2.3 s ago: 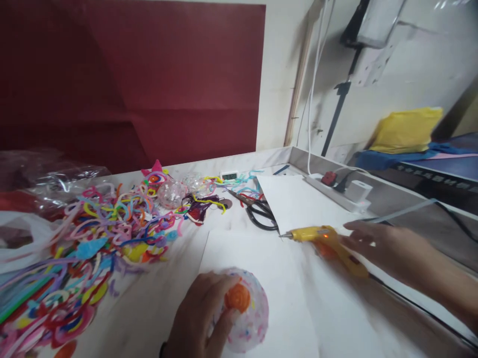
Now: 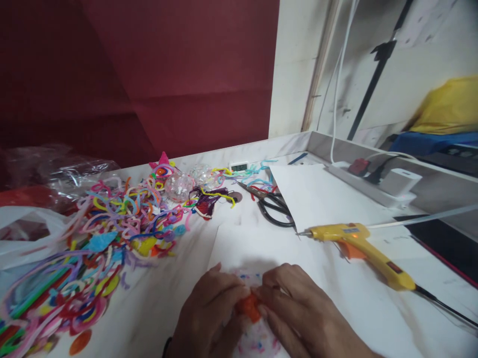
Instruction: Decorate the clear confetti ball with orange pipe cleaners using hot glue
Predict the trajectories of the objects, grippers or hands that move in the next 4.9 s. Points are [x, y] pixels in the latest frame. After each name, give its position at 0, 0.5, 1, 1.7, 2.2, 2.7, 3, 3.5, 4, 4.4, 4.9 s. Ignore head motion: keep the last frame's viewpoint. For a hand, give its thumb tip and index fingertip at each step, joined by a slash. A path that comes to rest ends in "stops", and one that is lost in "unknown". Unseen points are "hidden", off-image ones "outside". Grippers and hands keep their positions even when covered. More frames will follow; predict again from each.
clear confetti ball: [254, 318] [251, 324] [245, 311] [249, 326] [250, 321] [253, 321] [249, 322] [252, 320] [257, 324] stops
left hand: [246, 312]/[250, 295] [244, 320]/[250, 299] [237, 318]/[245, 311] outside/[251, 320] [249, 344]/[252, 315] [252, 355]/[256, 313] [228, 317]/[238, 298] [231, 327]/[248, 321] [245, 355]/[258, 321] [245, 354]/[255, 320] outside/[251, 294]
right hand: [268, 302]/[257, 309] [262, 304]/[253, 312] [263, 302]/[256, 310] [262, 312]/[254, 313] [264, 309]/[256, 311] [269, 311]/[260, 316] [269, 313]/[259, 319] [268, 314]/[262, 322] [271, 314]/[262, 324] [273, 310]/[255, 312] [273, 315]/[255, 314]

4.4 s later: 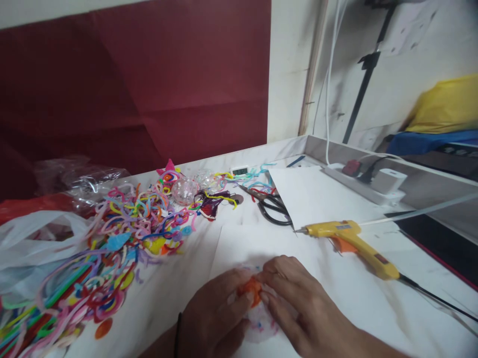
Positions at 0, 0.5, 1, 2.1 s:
left hand: [245, 326]/[254, 301] [252, 337]/[251, 280] [255, 320]/[246, 274] [244, 297]/[254, 297]
right hand: [269, 293]/[254, 294] [269, 296]/[254, 296] [266, 314]/[246, 286] [379, 267]/[371, 254]

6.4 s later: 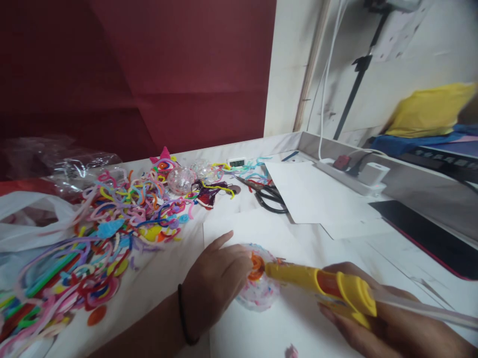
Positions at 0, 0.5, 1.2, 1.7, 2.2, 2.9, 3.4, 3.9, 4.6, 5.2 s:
yellow hot glue gun: hidden hidden [348, 264] [361, 229] [356, 227] [348, 227] stops
left hand: [244, 267]/[255, 272] [247, 268]/[256, 270] [249, 272]/[261, 269] [247, 296]/[264, 280] [245, 295]/[261, 281] [248, 296]/[261, 280] [252, 293]/[262, 279] [249, 289]/[259, 279] [248, 276]/[257, 274] [249, 275]/[257, 275]

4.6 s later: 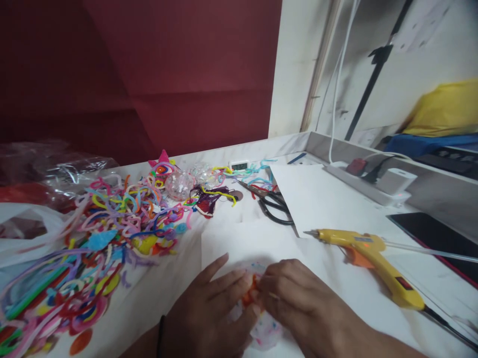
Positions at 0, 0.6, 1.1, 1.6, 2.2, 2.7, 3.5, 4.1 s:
right hand: [275, 311]/[254, 308] [283, 314]/[259, 300] [272, 303]/[250, 291] [265, 323]/[248, 300] [272, 296]/[250, 287] [273, 297]/[255, 290] [272, 288]/[262, 297] [270, 300]/[250, 289]

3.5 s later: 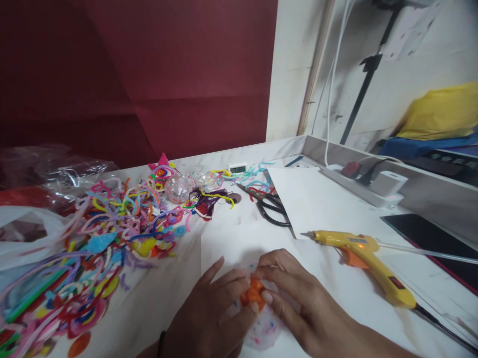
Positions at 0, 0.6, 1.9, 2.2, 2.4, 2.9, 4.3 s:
left hand: [244, 308]/[260, 310] [245, 308]/[257, 310] [240, 318]/[251, 314] [242, 320]/[250, 313] [242, 320]/[254, 312] [248, 324]/[261, 315] [250, 332]/[264, 314]
right hand: [269, 288]/[259, 297] [267, 300]/[248, 289] [266, 301]/[251, 290] [269, 301]/[247, 290] [270, 301]/[248, 291] [270, 301]/[253, 298] [269, 292]/[255, 295]

